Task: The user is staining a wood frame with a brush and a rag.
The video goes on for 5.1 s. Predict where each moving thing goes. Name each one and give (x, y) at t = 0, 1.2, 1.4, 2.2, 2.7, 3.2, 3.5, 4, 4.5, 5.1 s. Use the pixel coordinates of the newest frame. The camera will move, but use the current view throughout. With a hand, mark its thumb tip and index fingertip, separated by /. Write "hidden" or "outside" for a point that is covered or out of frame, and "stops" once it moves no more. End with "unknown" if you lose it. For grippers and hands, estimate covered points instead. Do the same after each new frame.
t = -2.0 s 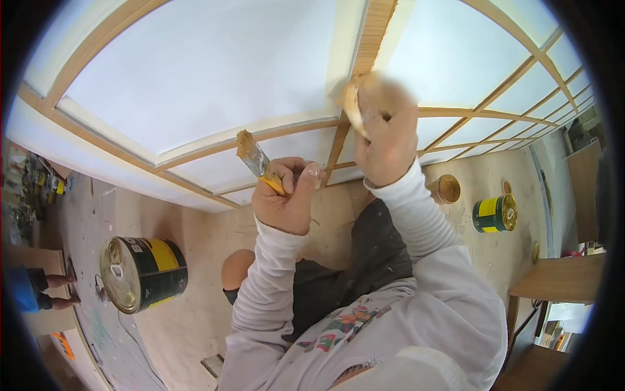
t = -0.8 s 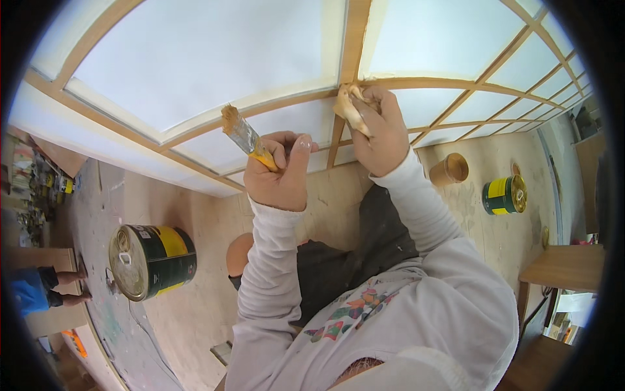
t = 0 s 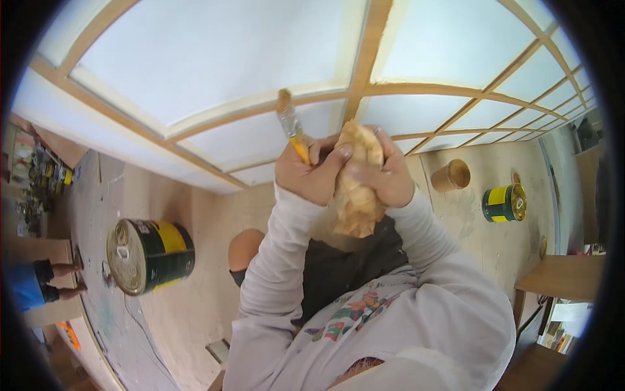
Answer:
yellow-handled paintbrush: (295, 137) (278, 142) (270, 142) (253, 155) (246, 155) (252, 156) (253, 156) (258, 154) (265, 151) (280, 151)
stained beige rag: (358, 176) (385, 39) (396, 19) (375, 116) (393, 114) (465, 109) (460, 108) (465, 109) (455, 103) (424, 105)
left hand: (349, 147)/(324, 156) (325, 138)/(305, 155) (317, 135)/(297, 151) (304, 144)/(285, 164) (300, 146)/(280, 165) (305, 146)/(283, 165) (307, 149)/(286, 167) (307, 147)/(287, 165) (313, 146)/(293, 163) (324, 149)/(305, 164)
right hand: (351, 158)/(351, 131) (399, 18)/outside outside (380, 108)/(382, 89) (396, 101)/(403, 88) (478, 90)/(480, 93) (479, 92)/(479, 94) (485, 93)/(487, 96) (476, 94)/(473, 99) (457, 92)/(453, 100)

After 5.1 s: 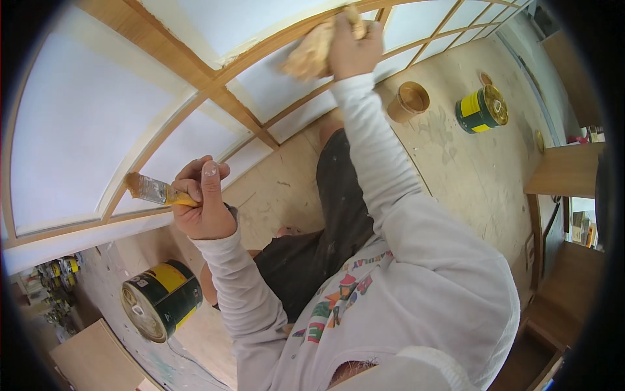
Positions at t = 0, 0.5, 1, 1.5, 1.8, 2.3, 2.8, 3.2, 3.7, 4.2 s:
yellow-handled paintbrush: (167, 193) (164, 200) (170, 198) (172, 196) (207, 192) (194, 181) (167, 200) (167, 205) (167, 208) (146, 228)
stained beige rag: (317, 47) (289, 62) (233, 161) (238, 188) (266, 214) (261, 203) (271, 173) (247, 133) (239, 143) (355, 90)
left hand: (208, 164)/(197, 189) (204, 169)/(194, 194) (213, 181)/(195, 202) (213, 185)/(186, 193) (250, 202)/(237, 191) (248, 179)/(224, 191) (207, 184)/(195, 204) (207, 191)/(195, 210) (206, 190)/(194, 210) (189, 201)/(179, 223)
right hand: (350, 13)/(352, 25) (314, 24)/(320, 32) (223, 121)/(237, 111) (246, 165)/(237, 141) (258, 184)/(248, 159) (264, 199)/(241, 163) (264, 154)/(265, 143) (237, 122)/(236, 107) (238, 143)/(233, 131) (362, 73)/(368, 70)

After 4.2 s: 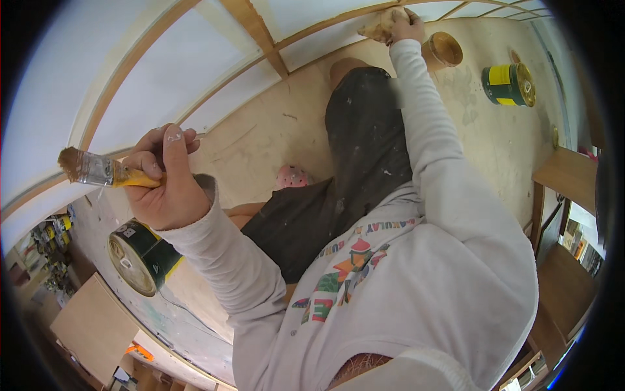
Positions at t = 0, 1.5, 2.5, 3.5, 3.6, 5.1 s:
yellow-handled paintbrush: (113, 173) (106, 187) (100, 186) (91, 196) (91, 193) (109, 177)
stained beige rag: (383, 26) (329, 47) (348, 37) (278, 93) (277, 92) outside
left hand: (171, 130)/(157, 161) (167, 133)/(148, 169) (163, 132)/(145, 169) (143, 140)/(129, 176) (143, 138)/(129, 173) (149, 131)/(137, 165)
right hand: (395, 10)/(400, 10) (338, 22)/(337, 17) (364, 10)/(366, 7) (283, 70)/(286, 79) (284, 69)/(286, 77) outside

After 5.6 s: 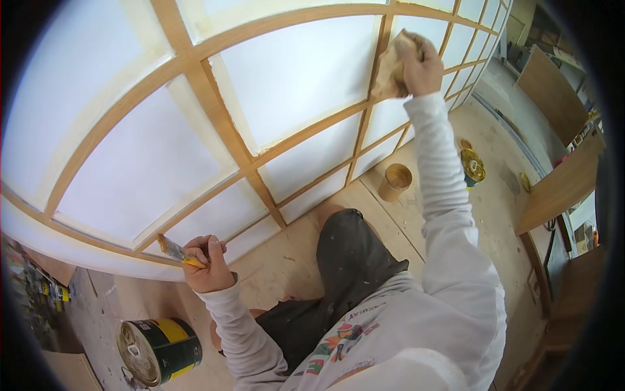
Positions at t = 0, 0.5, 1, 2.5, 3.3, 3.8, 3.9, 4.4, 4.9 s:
yellow-handled paintbrush: (184, 256) (186, 250) (178, 260) (340, 220) (347, 222) (406, 201) (405, 201) (393, 197) (418, 190)
stained beige rag: (391, 70) (334, 39) (217, 98) (462, 179) (459, 199) (438, 211) (432, 229) (458, 234) (461, 225)
green and yellow can with shiny gold top: (472, 168) (472, 168) (472, 168) (454, 176) (449, 194) (424, 206) (426, 206) (432, 209) (443, 208)
left hand: (212, 239)/(202, 254) (213, 234)/(205, 249) (201, 242)/(194, 259) (354, 222)/(350, 226) (355, 222)/(349, 217) (405, 215)/(399, 215) (408, 215)/(402, 217) (407, 211)/(396, 212) (430, 206)/(420, 203)
right hand: (400, 44)/(405, 35) (327, 9)/outside (197, 61)/(193, 44) (463, 163)/(466, 164) (460, 179)/(459, 182) (433, 213)/(430, 211) (430, 216)/(429, 212) (461, 221)/(463, 214) (460, 216)/(462, 212)

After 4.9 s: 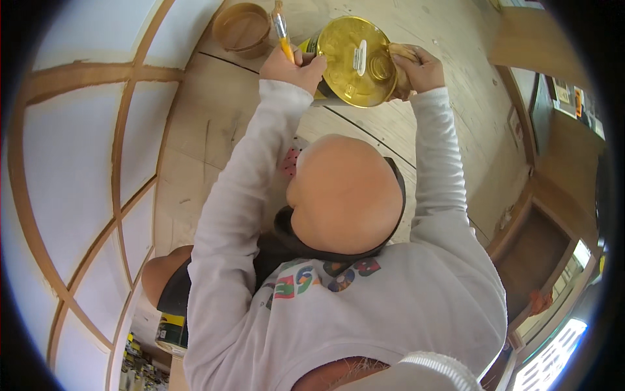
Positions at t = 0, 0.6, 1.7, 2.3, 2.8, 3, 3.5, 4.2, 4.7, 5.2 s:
yellow-handled paintbrush: (283, 39) (312, 21) (272, 82) (234, 123) (119, 323) (121, 327) (115, 317) (120, 317) (129, 327) (135, 344)
stained beige rag: (400, 68) (411, 69) (388, 47) outside outside outside outside hidden hidden hidden
green and yellow can with shiny gold top: (350, 63) (360, 54) (341, 61) (301, 96) stops
left hand: (321, 57)/(295, 63) (359, 44)/(327, 51) (314, 78)/(302, 70) (269, 145)/(258, 117) (132, 308)/(130, 305) (132, 316)/(131, 311) (129, 305)/(129, 308) (135, 304)/(130, 306) (146, 313)/(138, 315) (152, 335)/(142, 330)
right hand: (394, 54)/(398, 45) (402, 50)/(404, 43) (378, 35)/(379, 27) outside outside outside outside unknown

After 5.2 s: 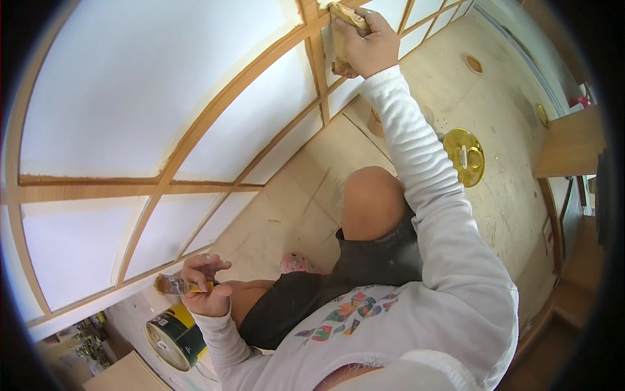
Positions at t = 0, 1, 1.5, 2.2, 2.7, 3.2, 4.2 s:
yellow-handled paintbrush: (187, 286) (189, 298) (191, 274) (269, 213) (386, 130) (400, 107) (418, 112)
stained beige rag: (344, 37) (330, 94) (342, 113) (473, 171) stops
left hand: (228, 286)/(204, 282) (231, 301)/(205, 292) (233, 277)/(205, 273) (291, 220)/(275, 227) (382, 117)/(396, 120) (320, 204)/(315, 200) (263, 248)/(266, 227)
right hand: (337, 10)/(346, 12) (325, 80)/(334, 70) (340, 100)/(344, 89) (472, 145)/(478, 138) (386, 151)/(392, 129) (404, 106)/(411, 97) (420, 104)/(433, 97)

